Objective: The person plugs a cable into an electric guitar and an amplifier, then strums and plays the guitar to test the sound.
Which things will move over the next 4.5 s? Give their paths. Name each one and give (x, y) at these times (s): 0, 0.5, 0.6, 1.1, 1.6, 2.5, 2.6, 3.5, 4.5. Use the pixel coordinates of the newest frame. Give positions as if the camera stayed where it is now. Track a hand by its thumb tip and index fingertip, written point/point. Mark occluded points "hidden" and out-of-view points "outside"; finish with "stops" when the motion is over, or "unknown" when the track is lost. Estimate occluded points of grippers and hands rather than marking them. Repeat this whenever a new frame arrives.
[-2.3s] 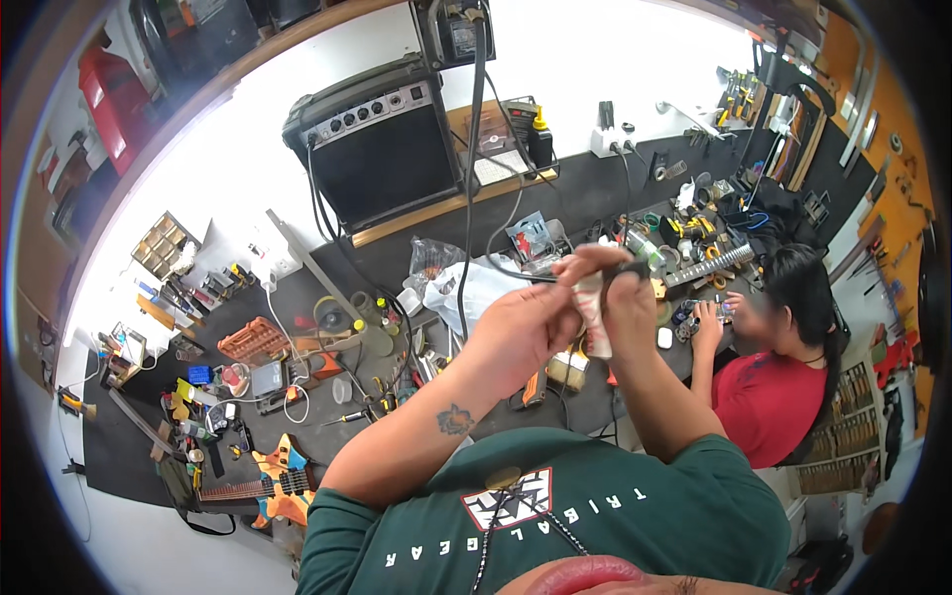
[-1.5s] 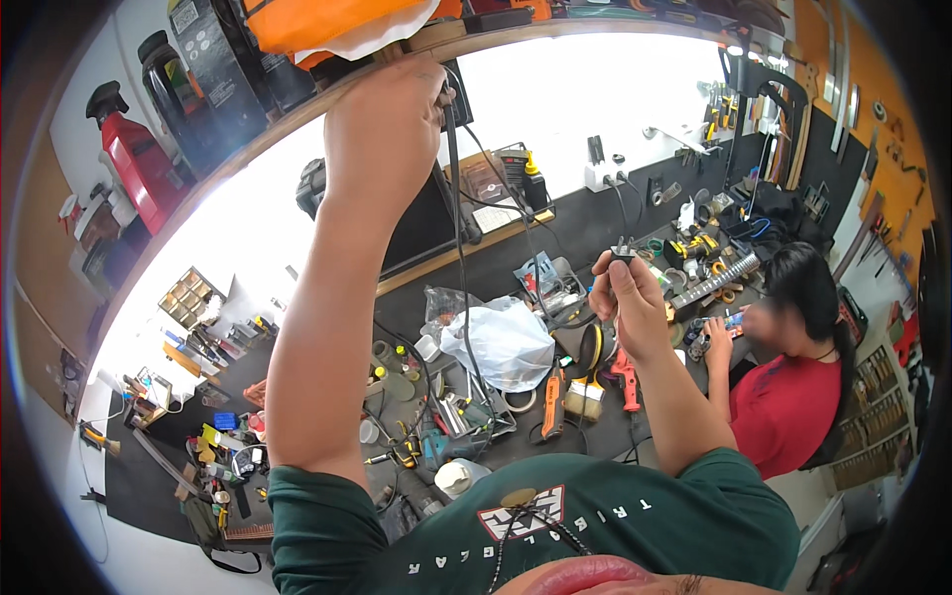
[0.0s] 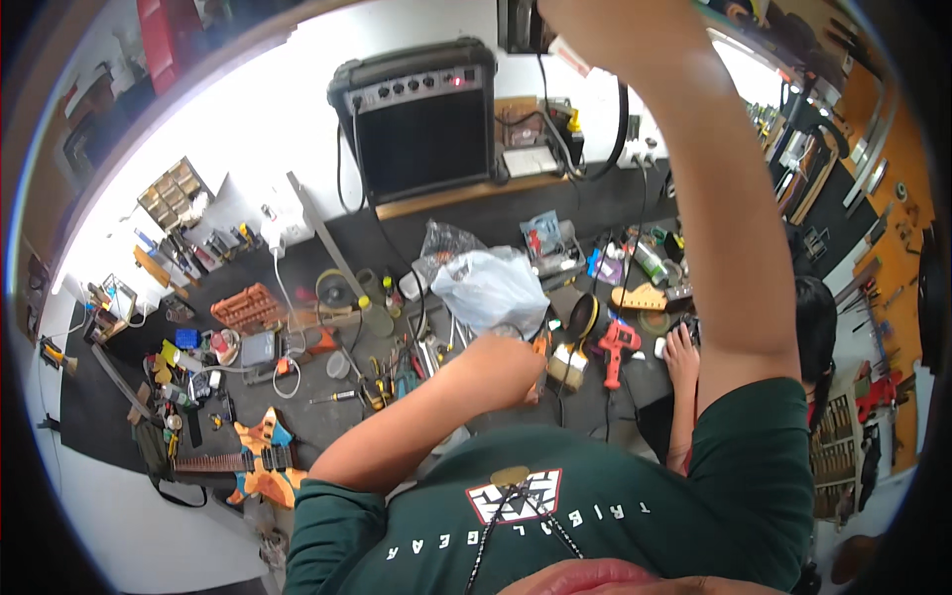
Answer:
black amplifier power cord with plug and tag: (553, 52) (578, 116) (578, 116) (578, 116) hidden hidden hidden hidden hidden
left hand: (534, 397)/(526, 377) (407, 465)/(398, 447) (402, 476)/(392, 459) (354, 500)/(350, 482) (342, 541)/(343, 535) (298, 561)/(302, 560) (296, 541)/(300, 539) (310, 523)/(311, 520) outside
right hand: outside/(611, 10) (547, 341)/(561, 344) (515, 371)/(531, 367) (378, 470)/(385, 458) (321, 521)/(335, 513) (362, 528)/(375, 526) (361, 530)/(375, 531) (354, 547)/(362, 546) (364, 522)/(370, 518)

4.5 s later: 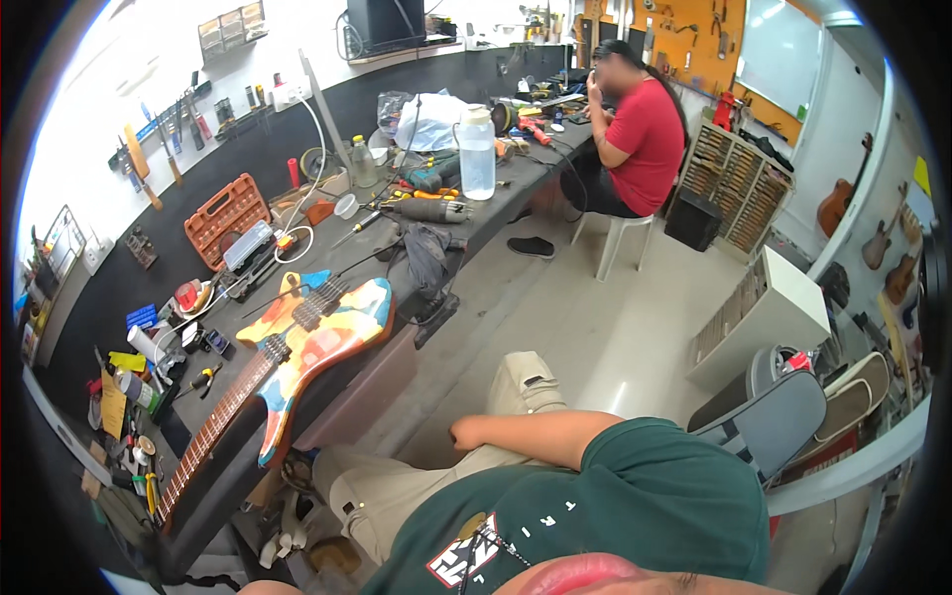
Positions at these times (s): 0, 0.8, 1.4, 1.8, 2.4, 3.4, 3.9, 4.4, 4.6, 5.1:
multicolored headless electric guitar: (274, 354) (274, 354) (274, 354) (274, 354) (278, 356) (372, 485) (328, 487) (308, 484) (324, 474) (345, 462)
right hand: (457, 447)/(458, 441) (353, 328)/(360, 321) (275, 348)/(275, 331) (302, 311)/(301, 298) (382, 292)/(402, 285) (523, 390)/(527, 390) (482, 389)/(487, 376) (389, 452)/(394, 447) (384, 441)/(393, 446) (389, 441)/(395, 445)

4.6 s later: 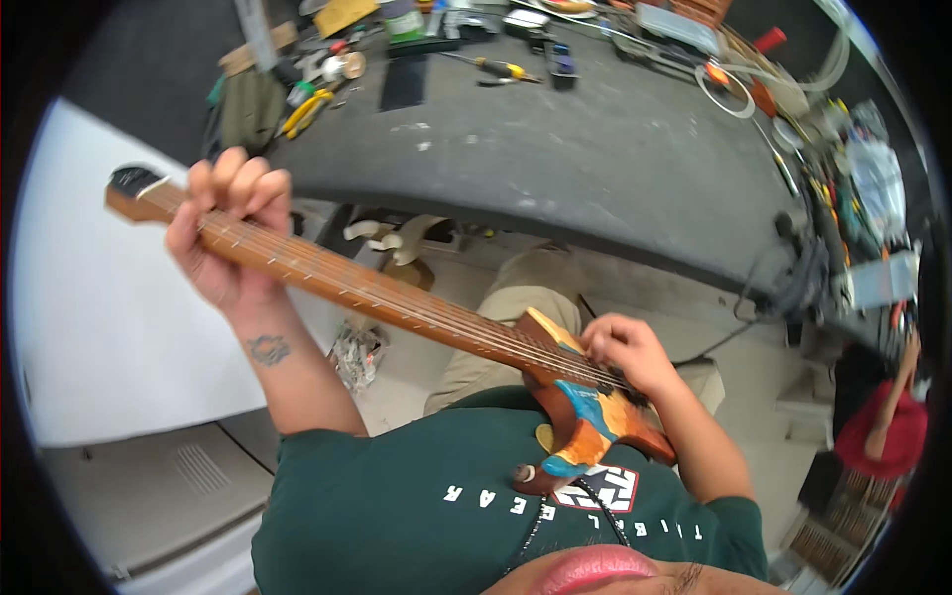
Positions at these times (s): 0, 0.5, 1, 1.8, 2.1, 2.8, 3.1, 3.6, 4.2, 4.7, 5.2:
multicolored headless electric guitar: (547, 361) (577, 357) (583, 362) (575, 364) (574, 367) (580, 365) (579, 364) (587, 367) (583, 366) (584, 360) (551, 360)
left hand: (183, 209)/(202, 215) (205, 190)/(210, 196) (164, 220)/(200, 202) (140, 245)/(177, 212) (136, 253)/(172, 218) (149, 239)/(188, 198) (151, 244)/(193, 209) (156, 248)/(179, 201) (147, 251)/(177, 223) (165, 222)/(200, 202) (259, 283)/(300, 241)
right hand: (597, 340)/(593, 348) (597, 339)/(594, 346) (599, 357)/(600, 362) (590, 360)/(600, 354) (611, 338)/(614, 343) (609, 343)/(621, 363) (602, 360)/(608, 346) (614, 353)/(625, 362) (609, 388)/(621, 385) (616, 355)/(613, 336) (635, 381)/(637, 384)

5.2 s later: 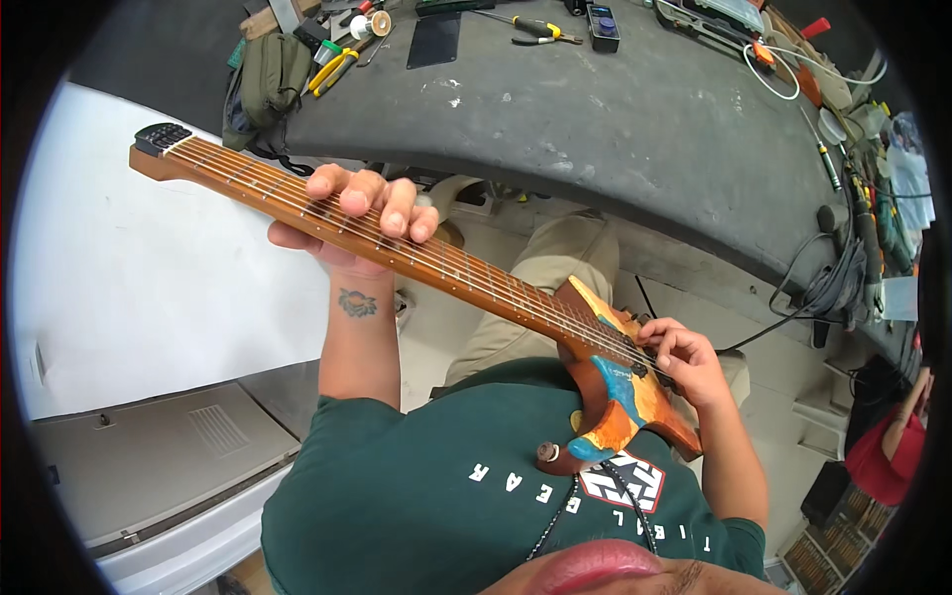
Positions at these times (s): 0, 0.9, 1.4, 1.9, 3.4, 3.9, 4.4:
multicolored headless electric guitar: (577, 333) (589, 332) (589, 334) (589, 332) (600, 333) (578, 335) (586, 335)
left hand: (270, 244)/(310, 199) (277, 228)/(326, 219) (276, 228)/(323, 221) (276, 228)/(313, 210) (283, 231)/(315, 212) (277, 235)/(332, 224) (234, 216)/(255, 195)
right hand: (662, 362)/(664, 366) (652, 357)/(647, 361) (649, 348)/(641, 348) (642, 299)/(645, 300) (647, 333)/(643, 328) (657, 349)/(658, 356) (653, 324)/(654, 327)

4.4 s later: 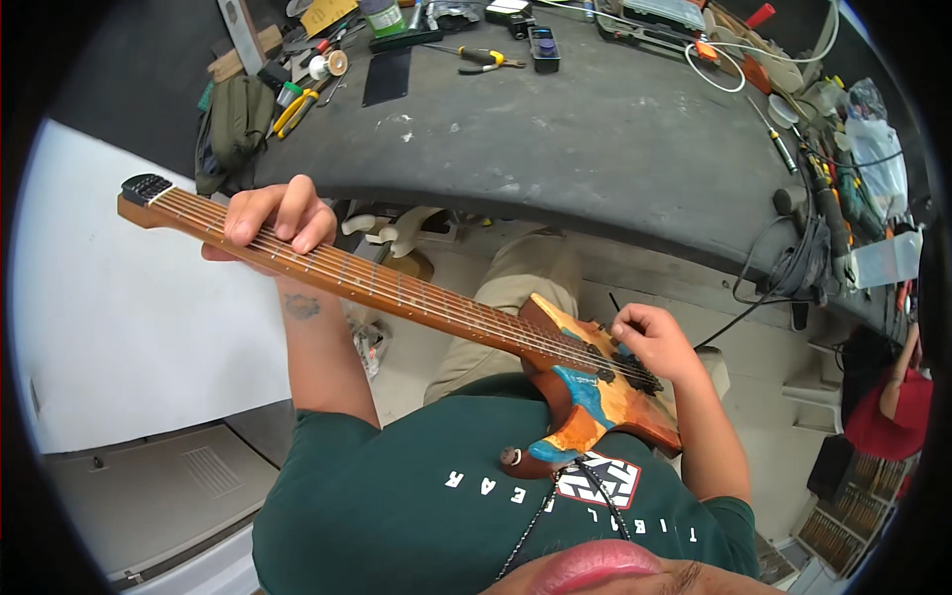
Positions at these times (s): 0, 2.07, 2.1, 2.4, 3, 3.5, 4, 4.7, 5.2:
left hand: (210, 261)/(227, 241) (270, 259)/(298, 248) (267, 260)/(295, 248) (270, 261)/(300, 252) (262, 255)/(284, 224) (235, 247)/(256, 232) (203, 198)/(218, 201) (199, 188)/(213, 204) (226, 259)/(283, 232)
right hand: (617, 331)/(619, 334) (596, 357)/(596, 353) (593, 352)/(593, 349) (598, 348)/(596, 346) (597, 340)/(602, 343) (597, 345)/(596, 347) (594, 352)/(593, 358) (613, 341)/(621, 341) (612, 350)/(619, 350)

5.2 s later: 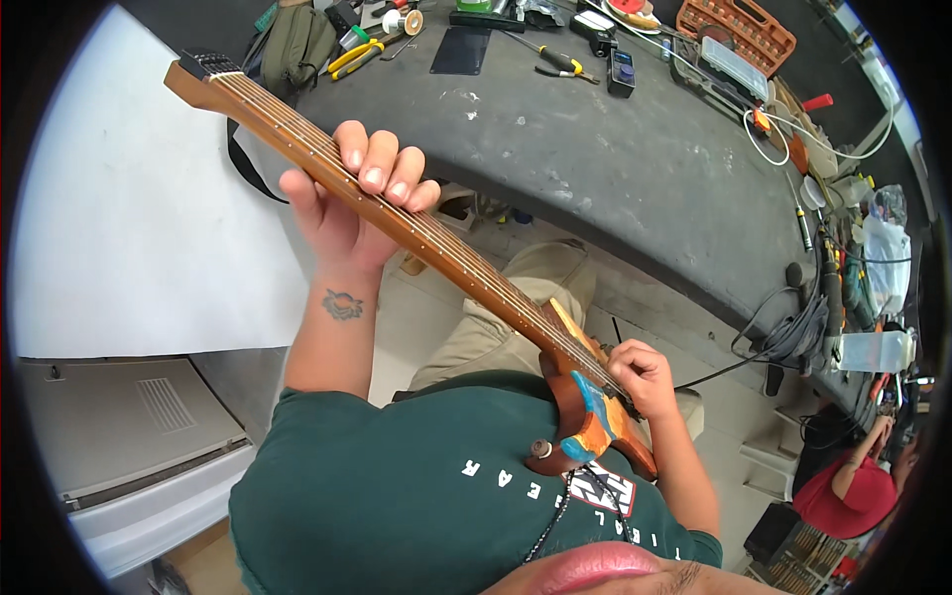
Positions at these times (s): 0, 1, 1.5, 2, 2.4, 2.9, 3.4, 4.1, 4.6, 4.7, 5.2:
left hand: (269, 181)/(345, 169) (241, 181)/(324, 142) (256, 182)/(312, 127) (256, 176)/(309, 160) (259, 175)/(317, 151) (262, 180)/(311, 133) (259, 180)/(306, 115) (271, 188)/(311, 109) (270, 187)/(298, 159) (270, 184)/(298, 159) (252, 192)/(286, 136)
right hand: (611, 371)/(616, 373) (611, 373)/(618, 377) (612, 374)/(622, 381) (618, 370)/(620, 382) (619, 367)/(623, 376) (618, 382)/(624, 382) (617, 372)/(621, 375) (621, 381)/(623, 386) (626, 395)/(629, 400) (627, 386)/(631, 392) (617, 383)/(625, 393)

